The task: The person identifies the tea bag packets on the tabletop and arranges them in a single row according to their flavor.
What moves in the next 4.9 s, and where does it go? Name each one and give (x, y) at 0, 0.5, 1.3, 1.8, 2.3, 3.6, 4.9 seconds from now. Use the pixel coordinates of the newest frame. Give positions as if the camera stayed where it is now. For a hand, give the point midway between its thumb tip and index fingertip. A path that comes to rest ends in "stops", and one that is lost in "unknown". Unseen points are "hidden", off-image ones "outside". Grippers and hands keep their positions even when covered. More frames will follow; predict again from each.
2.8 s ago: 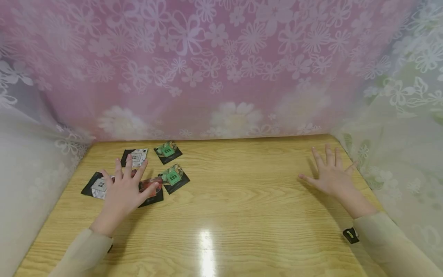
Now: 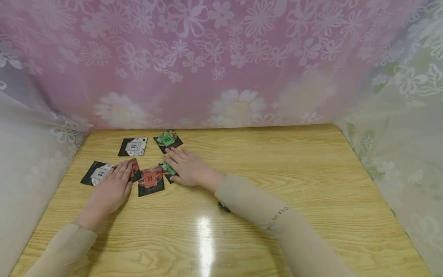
green and black tea bag packet: (172, 169) (179, 168) (206, 159) (226, 153) (247, 150) (290, 150) (313, 152)
right hand: (171, 167) (179, 167) (206, 159) (226, 153) (247, 149) (290, 149) (313, 152)

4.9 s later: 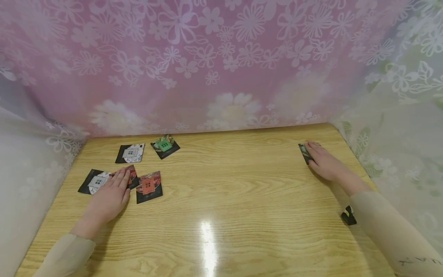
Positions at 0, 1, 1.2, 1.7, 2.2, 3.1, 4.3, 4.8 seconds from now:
green and black tea bag packet: (165, 146) (165, 146) (165, 146) (165, 146) (165, 146) (163, 146) (190, 146) (205, 147)
right hand: (310, 152) (279, 143) (267, 141) (236, 140) (204, 142) (169, 149) (195, 153) (211, 151)

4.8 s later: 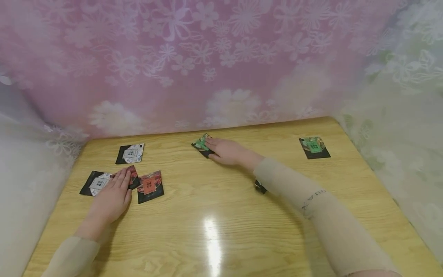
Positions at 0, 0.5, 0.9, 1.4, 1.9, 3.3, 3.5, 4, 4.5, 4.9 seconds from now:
green and black tea bag packet: (205, 145) (225, 142) (241, 142) (258, 145) (273, 149) (279, 149) stops
right hand: (211, 149) (230, 147) (246, 147) (263, 150) (277, 153) (281, 149) (282, 150) (283, 150) (276, 147) (279, 148)

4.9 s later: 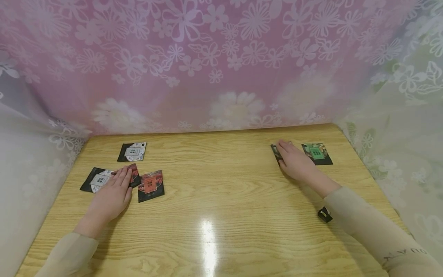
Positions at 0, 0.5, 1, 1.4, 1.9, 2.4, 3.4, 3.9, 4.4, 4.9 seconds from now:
red and black tea bag packet: (151, 185) (151, 185) (151, 185) (151, 185) (151, 185) (149, 187) (173, 173) (197, 162) (221, 156) (240, 153)
right hand: (282, 152) (275, 151) (232, 148) (194, 156) (162, 174) (151, 187) (177, 175) (201, 164) (225, 158) (244, 156)

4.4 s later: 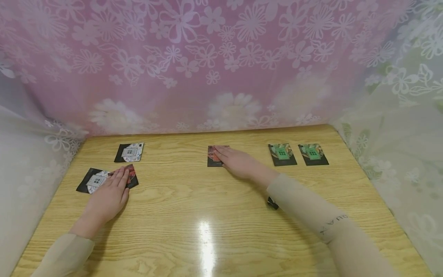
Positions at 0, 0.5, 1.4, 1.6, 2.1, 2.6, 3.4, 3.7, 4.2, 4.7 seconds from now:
red and black tea bag packet: (219, 156) (237, 154) (250, 156) stops
red and black tea bag packet: (125, 176) (125, 176) (125, 176) (125, 176) (127, 177) (147, 175) (195, 161) (209, 159) (219, 159) (221, 158)
right hand: (222, 158) (241, 156) (255, 158) stops

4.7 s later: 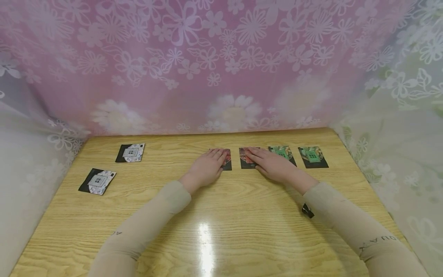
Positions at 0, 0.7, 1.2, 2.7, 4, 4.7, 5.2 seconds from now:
white and black tea bag packet: (130, 153) (130, 153) (130, 153) (137, 153) (178, 163) (178, 163) (182, 163)
left hand: (230, 160) (207, 151) (170, 153) (144, 153) (185, 159) (184, 163) (187, 164)

